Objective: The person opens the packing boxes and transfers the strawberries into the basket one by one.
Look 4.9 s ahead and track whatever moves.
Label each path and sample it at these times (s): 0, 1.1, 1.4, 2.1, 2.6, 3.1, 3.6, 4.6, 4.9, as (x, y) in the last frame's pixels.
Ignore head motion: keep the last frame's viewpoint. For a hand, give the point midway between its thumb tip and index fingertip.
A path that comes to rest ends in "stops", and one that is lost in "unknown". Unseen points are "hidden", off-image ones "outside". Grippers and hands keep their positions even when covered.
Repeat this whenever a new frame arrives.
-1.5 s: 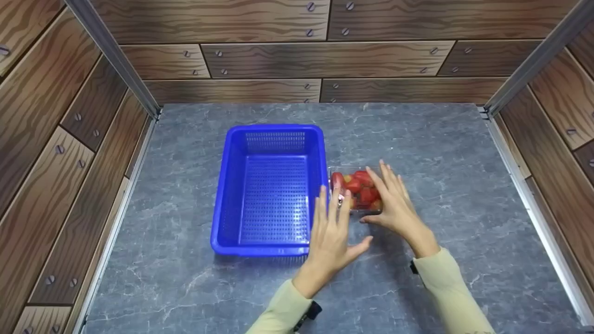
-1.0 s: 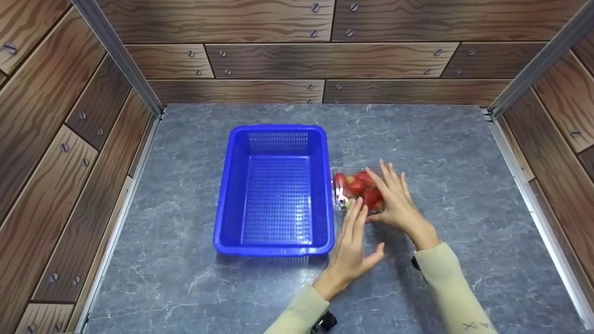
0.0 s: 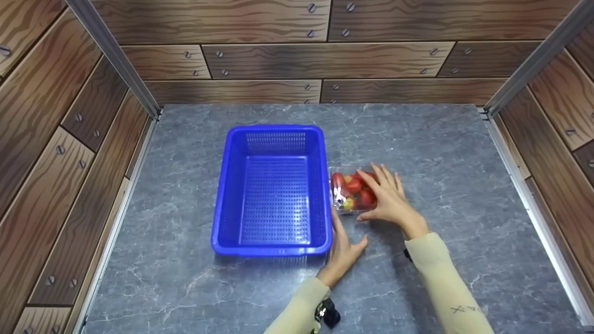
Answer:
clear plastic clamshell box: (360, 190) (360, 191) (360, 190) (359, 189) (359, 188) (360, 189) (361, 184) (363, 175) (361, 176)
left hand: (356, 223) (343, 208) (342, 207) (342, 206) (343, 207) (343, 209) (343, 209) (347, 213) (347, 213)
right hand: (365, 199) (363, 194) (363, 194) (361, 195) (360, 194) (364, 182) (369, 167) (397, 149) (395, 161)

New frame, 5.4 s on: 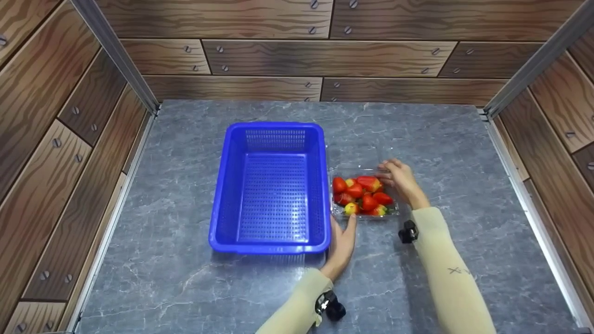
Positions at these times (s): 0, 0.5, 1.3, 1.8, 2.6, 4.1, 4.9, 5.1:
small strawberry with green leaves: (355, 190) (355, 190) (355, 190) (355, 190) (354, 192) (299, 168) (245, 189) (242, 198)
left hand: (343, 212) (359, 228) (253, 194) (227, 199) (231, 201) stops
right hand: (394, 166) (398, 163) (383, 176) (368, 188) (361, 195) (307, 172) (255, 194) (253, 201)

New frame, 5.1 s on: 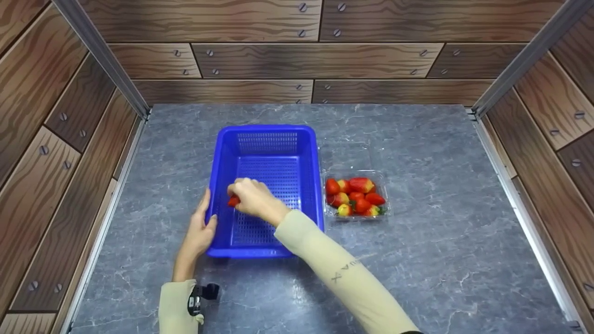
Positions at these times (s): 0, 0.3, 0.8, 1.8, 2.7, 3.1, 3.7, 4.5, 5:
small strawberry with green leaves: (235, 201) (241, 213) stops
right hand: (246, 205) (251, 215) (254, 215) (261, 190) (337, 166) (342, 181) (336, 191) (338, 189) (340, 183)

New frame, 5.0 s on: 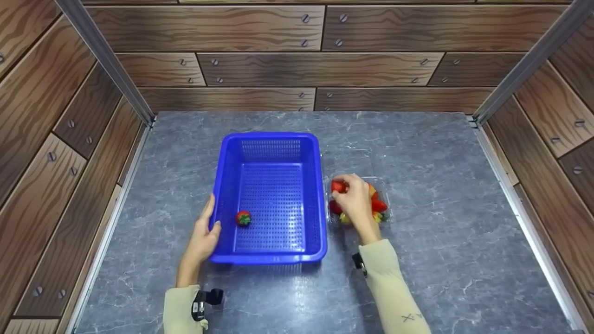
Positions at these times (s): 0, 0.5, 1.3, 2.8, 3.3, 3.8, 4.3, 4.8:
round red strawberry: (338, 186) (332, 181) (291, 196) (269, 237) (269, 239) stops
right hand: (343, 190) (335, 185) (297, 201) (280, 241) (278, 242) (275, 241) (278, 222) (305, 198)

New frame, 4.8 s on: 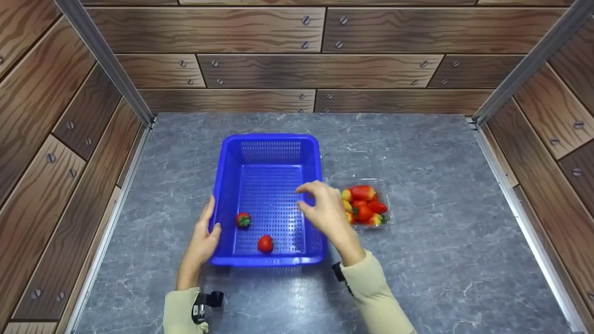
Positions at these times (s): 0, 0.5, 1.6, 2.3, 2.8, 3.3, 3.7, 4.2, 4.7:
long strawberry with yellow top: (363, 193) hidden (360, 194) (358, 193) (357, 194) (359, 189) (354, 185) (329, 184) (306, 193)
right hand: (306, 200) (342, 189) (360, 200) (361, 197) (362, 196) (363, 191) (357, 186) (333, 186) (311, 195)

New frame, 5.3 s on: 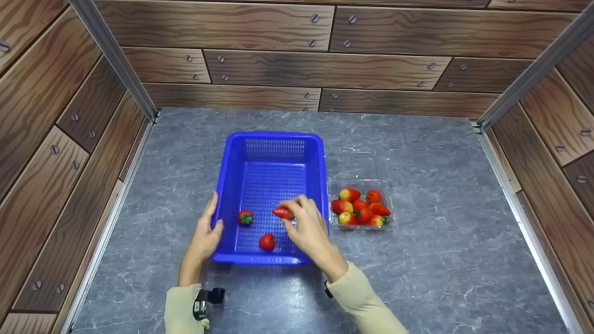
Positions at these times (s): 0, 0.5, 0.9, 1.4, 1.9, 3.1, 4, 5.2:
long strawberry with yellow top: (284, 213) (286, 231) (287, 237) (286, 239) (286, 246) stops
right hand: (292, 216) (297, 235) (298, 240) (297, 242) (291, 231) (349, 199) (364, 216) (360, 205)

